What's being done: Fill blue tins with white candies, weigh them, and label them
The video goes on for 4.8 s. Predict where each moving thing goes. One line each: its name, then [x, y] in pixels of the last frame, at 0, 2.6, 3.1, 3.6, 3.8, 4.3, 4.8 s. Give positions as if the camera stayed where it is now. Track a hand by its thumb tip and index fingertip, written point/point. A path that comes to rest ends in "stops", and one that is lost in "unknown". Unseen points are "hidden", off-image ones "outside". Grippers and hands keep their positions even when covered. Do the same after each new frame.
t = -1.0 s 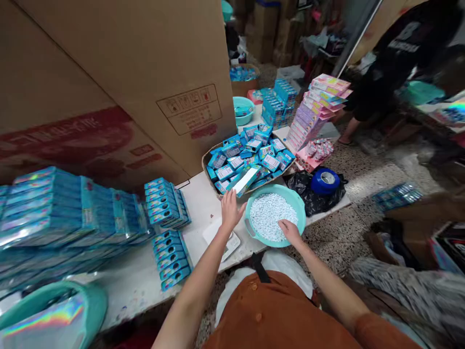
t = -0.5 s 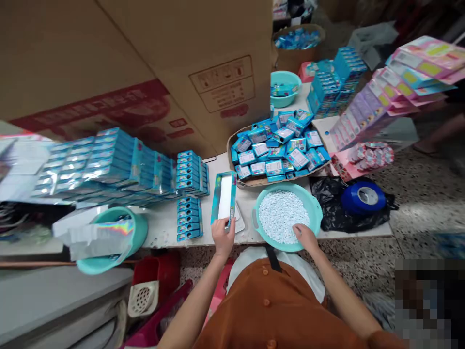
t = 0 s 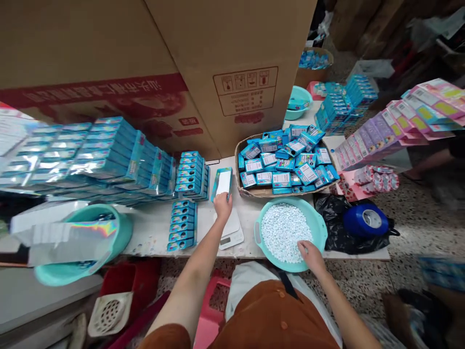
teal display tray with white interior: [223, 183] [232, 190] stops
blue candy tin: hidden [281, 221] [271, 230] [279, 232] [288, 236] stops
handful of white candies: hidden [294, 239] [306, 233] [318, 229] [319, 227] [306, 231] [305, 230]
left hand: [231, 196]/[231, 198] [285, 229]/[279, 219] [273, 235]/[264, 225] [284, 243]/[275, 227] [285, 244]/[285, 231] [289, 244]/[294, 232] [292, 244]/[296, 231]
right hand: [299, 245]/[296, 245] [291, 225]/[287, 230] [306, 223]/[307, 226] [320, 217]/[320, 220] [322, 215]/[321, 218] [312, 217]/[308, 223] [312, 216]/[307, 223]

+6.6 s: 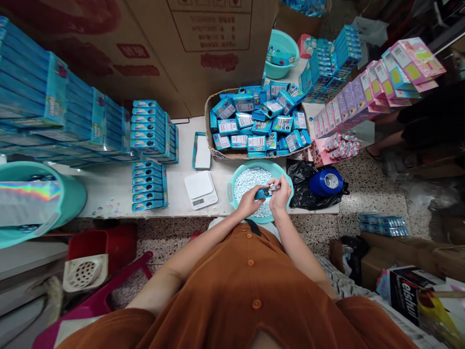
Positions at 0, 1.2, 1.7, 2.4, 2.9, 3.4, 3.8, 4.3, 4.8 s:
blue candy tin: [262, 193] [249, 186] [239, 191] [255, 193] [256, 193] [257, 193] [259, 193] [261, 192] [264, 189]
left hand: [264, 200]/[267, 188] [251, 195]/[249, 184] [241, 196]/[238, 186] [249, 198]/[257, 186] [253, 200]/[259, 188] [255, 200]/[261, 188] [257, 199]/[262, 187] [260, 197]/[263, 186] [263, 195]/[262, 185]
right hand: [283, 177]/[277, 187] [274, 180]/[270, 183] [245, 199]/[248, 200] [279, 170]/[273, 176] [274, 173]/[266, 181] [274, 173]/[266, 182] [275, 173]/[266, 183] [282, 173]/[270, 182] [288, 180]/[277, 181]

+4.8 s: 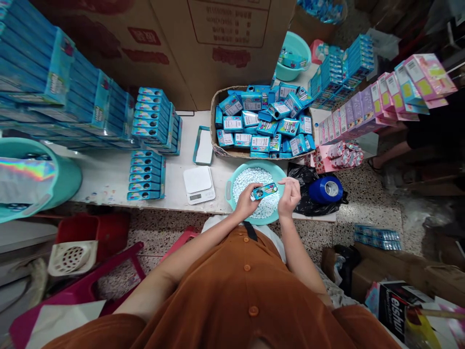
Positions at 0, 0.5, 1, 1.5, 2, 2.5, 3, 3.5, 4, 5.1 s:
blue candy tin: [264, 191] [261, 191] [250, 184] [243, 187] [253, 195] [255, 196] [256, 197] [255, 197] [226, 190] [194, 180]
left hand: [262, 197]/[263, 186] [261, 197]/[262, 187] [250, 192]/[246, 183] [244, 193]/[241, 184] [249, 201]/[256, 190] [252, 202]/[259, 189] [255, 202]/[260, 190] [256, 202]/[260, 191] [229, 195]/[223, 187] [189, 226]/[181, 220]
right hand: [290, 184]/[278, 184] [265, 198]/[259, 189] [262, 193]/[262, 192] [253, 193]/[254, 200] [276, 173]/[271, 181] [275, 176]/[266, 189] [277, 176]/[268, 189] [274, 174]/[269, 190] [296, 181]/[288, 193] [255, 197]/[257, 194]

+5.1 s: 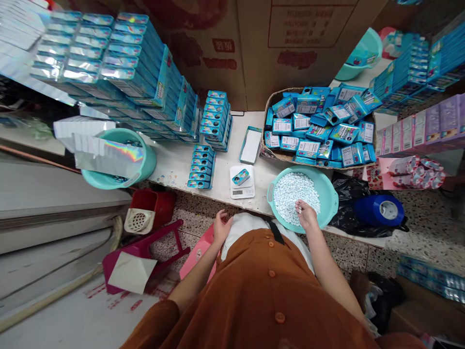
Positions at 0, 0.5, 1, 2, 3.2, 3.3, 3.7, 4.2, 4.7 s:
blue candy tin: [240, 177] [240, 177] [240, 175] [279, 193] [238, 175] stops
left hand: [232, 218]/[225, 210] [216, 212]/[214, 208] [231, 175]/[244, 177] [280, 198]/[287, 189] [240, 179]/[236, 172] [238, 179]/[236, 172] [232, 187]/[225, 171] [224, 193]/[221, 180] [238, 180]/[236, 168]
right hand: [298, 203]/[300, 201] [287, 198]/[290, 200] [288, 204]/[290, 206] [302, 204]/[300, 204] [302, 207]/[298, 210] [301, 209]/[297, 211] [296, 213]/[293, 213] [288, 216]/[288, 213] [286, 216]/[286, 214]

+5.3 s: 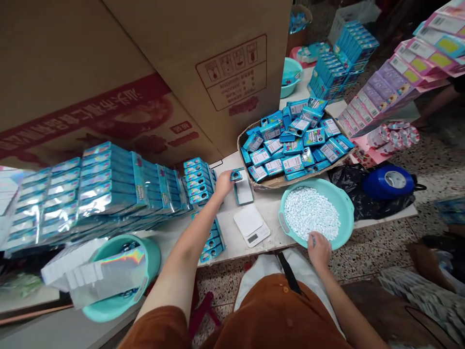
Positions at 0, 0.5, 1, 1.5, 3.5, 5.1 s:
blue candy tin: [258, 174] [258, 174] [258, 174] [260, 172] [281, 211] [320, 217]
left hand: [233, 180]/[235, 173] [238, 173]/[240, 166] [234, 180]/[233, 170] [263, 175]/[261, 171] [286, 215]/[276, 205] [328, 225]/[328, 213]
right hand: [310, 236]/[309, 234] [310, 236]/[308, 233] [312, 232]/[310, 228] [311, 206]/[315, 203] unknown

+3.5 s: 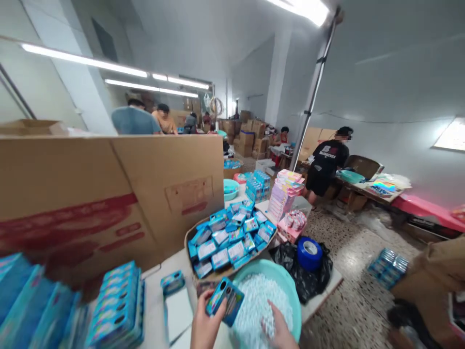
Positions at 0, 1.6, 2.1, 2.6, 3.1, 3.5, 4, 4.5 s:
blue candy tin: [225, 302] [267, 305] [268, 303] [268, 301] stops
left hand: [225, 295]/[217, 289] [271, 304]/[268, 288] [274, 302]/[269, 289] [277, 302]/[269, 289] [277, 302]/[269, 288] [276, 302]/[270, 286] [278, 302]/[271, 288] [277, 304]/[274, 287]

